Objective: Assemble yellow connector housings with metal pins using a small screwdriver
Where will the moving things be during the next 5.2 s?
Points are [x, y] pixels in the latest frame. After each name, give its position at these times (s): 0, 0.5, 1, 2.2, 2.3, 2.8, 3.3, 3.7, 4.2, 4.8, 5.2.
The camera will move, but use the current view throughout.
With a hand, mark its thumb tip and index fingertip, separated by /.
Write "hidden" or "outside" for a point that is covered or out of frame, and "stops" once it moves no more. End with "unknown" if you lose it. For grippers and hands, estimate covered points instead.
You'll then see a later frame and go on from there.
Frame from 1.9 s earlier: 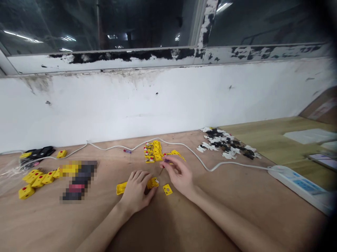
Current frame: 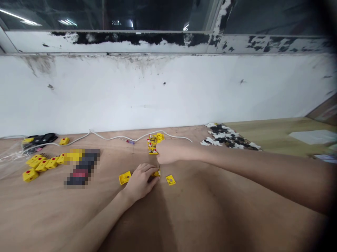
small screwdriver with purple and red handle: [168, 160] [180, 153] [178, 172] [179, 175] [180, 174] [174, 179] [175, 179] [172, 175] [168, 160] [166, 164] [168, 158]
small metal terminal with screw: hidden [138, 193] [138, 193] [150, 185] [150, 182] [151, 183] [153, 187] [154, 185] hidden hidden hidden
left hand: [159, 177]/[161, 172] [142, 153]/[146, 154] [132, 183]/[134, 183] [148, 188]/[148, 187] [147, 186]/[147, 185] [147, 187]/[148, 186] [149, 190]/[149, 189] [150, 189]/[151, 188] [151, 175]/[154, 169] [153, 177]/[155, 171] [154, 176]/[158, 171]

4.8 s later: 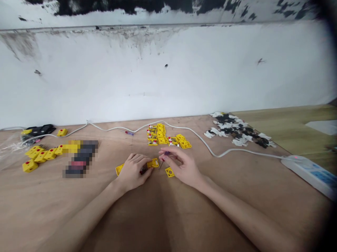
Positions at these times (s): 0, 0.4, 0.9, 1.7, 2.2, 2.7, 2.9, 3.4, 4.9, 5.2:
small screwdriver with purple and red handle: [164, 157] [167, 150] [164, 152] [166, 151] [166, 151] [170, 144] [167, 147] [165, 150] [166, 152] [165, 153]
small metal terminal with screw: hidden hidden hidden hidden [155, 166] [148, 156] [148, 155] [149, 156] hidden hidden
left hand: [152, 169]/[154, 163] [152, 168]/[157, 163] [152, 169]/[158, 164] [153, 169]/[158, 165] [154, 168]/[156, 166] [148, 158]/[151, 156] [147, 158]/[150, 155] [149, 159]/[152, 156] [155, 170]/[159, 165] [156, 170]/[160, 167]
right hand: [165, 158]/[161, 151] [170, 149]/[168, 142] [166, 150]/[164, 143] [167, 149]/[166, 142] [168, 149]/[168, 142] [176, 138]/[178, 137] [174, 139]/[176, 139] [171, 143]/[172, 145] [166, 149]/[167, 142] [165, 151]/[165, 144]

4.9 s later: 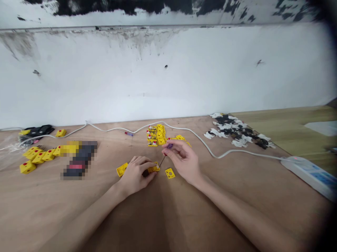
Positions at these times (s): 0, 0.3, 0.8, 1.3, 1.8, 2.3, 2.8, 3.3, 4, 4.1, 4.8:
small screwdriver with purple and red handle: [166, 153] [165, 154] [164, 155] [159, 160] [159, 159] [159, 161] [161, 158] [161, 157] [161, 156] [162, 156] [164, 156]
right hand: [165, 151]/[167, 143] [164, 152]/[165, 145] [163, 154]/[162, 147] [163, 160]/[154, 155] [162, 160]/[152, 152] [161, 161]/[151, 151] [163, 158]/[156, 154] [162, 157]/[154, 150] [163, 156]/[155, 149] [162, 155]/[156, 149] [163, 156]/[163, 159]

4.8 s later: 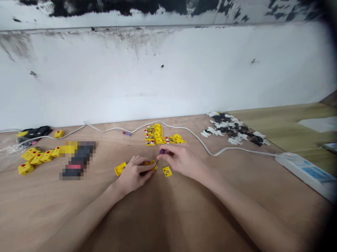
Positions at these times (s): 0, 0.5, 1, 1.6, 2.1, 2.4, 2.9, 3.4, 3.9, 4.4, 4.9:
small screwdriver with purple and red handle: [161, 155] [156, 162] [155, 162] [155, 163] [153, 162] [157, 159] [155, 163] [164, 163] [173, 164] stops
left hand: [154, 171]/[158, 168] [154, 170]/[158, 168] [153, 171]/[158, 168] [153, 171]/[157, 168] [153, 170]/[157, 169] [153, 170]/[157, 168] [153, 171]/[157, 169] [145, 160]/[150, 154] [137, 174]/[138, 171] stops
right hand: [159, 155]/[160, 157] [165, 157]/[163, 160] [164, 157]/[160, 154] [166, 162]/[163, 161] [153, 158]/[154, 158] [166, 162]/[168, 163] [158, 160]/[163, 163] [160, 138]/[162, 141] [170, 168]/[166, 165] [171, 167]/[166, 167] [173, 163]/[167, 162]

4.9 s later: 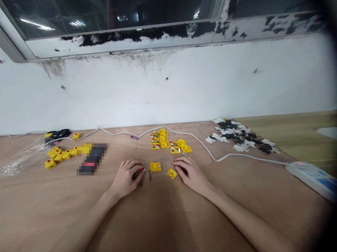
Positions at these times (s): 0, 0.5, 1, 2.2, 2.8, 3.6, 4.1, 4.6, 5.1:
small screwdriver with purple and red handle: [178, 167] [167, 159] [176, 164] [176, 164] [176, 164] [176, 164] [176, 164] [174, 163] [177, 160]
yellow connector housing base: [155, 167] [155, 167] [158, 171] [157, 183] [152, 180] stops
small red and white button switch: [143, 169] [143, 170] [143, 170] [155, 180] [162, 171] stops
flat metal pin: hidden hidden hidden hidden hidden hidden [125, 195] [131, 212] [131, 212]
left hand: [143, 172]/[145, 170] [142, 172]/[145, 167] [143, 172]/[144, 170] [153, 181]/[155, 170] [104, 157]/[117, 161] [110, 160]/[120, 168] [110, 161]/[121, 170] [140, 185]/[141, 182] [140, 188]/[139, 186]
right hand: [177, 166]/[172, 165] [172, 170]/[166, 165] [163, 180]/[156, 168] [159, 182]/[152, 180] [163, 172]/[160, 172] [156, 182]/[148, 173] [138, 207]/[129, 196] [175, 165]/[172, 158] [180, 161]/[181, 159]

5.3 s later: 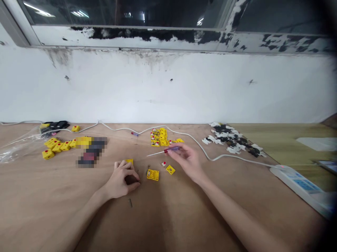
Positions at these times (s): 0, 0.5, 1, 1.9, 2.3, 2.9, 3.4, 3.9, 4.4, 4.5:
small screwdriver with purple and red handle: [166, 150] [145, 165] [141, 171] [136, 174] [139, 172] [151, 171] [160, 170] [151, 174] [154, 174] [158, 170]
small red and white button switch: [164, 164] [164, 164] [164, 164] [164, 164] [164, 164] [164, 164] [148, 169] [143, 173] [144, 175] [147, 172]
small metal terminal with screw: [140, 182] [141, 182] [140, 182] [140, 183] [140, 182] [136, 173] [138, 174] [139, 175] [141, 176] [145, 173]
left hand: [139, 184]/[138, 182] [138, 184]/[140, 184] [138, 183]/[139, 184] [138, 183]/[140, 185] [139, 184]/[140, 184] [136, 173]/[137, 174] [136, 175]/[136, 177] [139, 176]/[138, 178] [142, 177]/[143, 177] [146, 175]/[146, 176]
right hand: [170, 153]/[170, 148] [143, 169]/[138, 163] [138, 175]/[135, 170] [140, 173]/[129, 171] [139, 174]/[131, 169] [164, 166]/[164, 163] [148, 171]/[143, 168] [144, 175]/[137, 172] [143, 176]/[139, 173] [147, 173]/[143, 171]

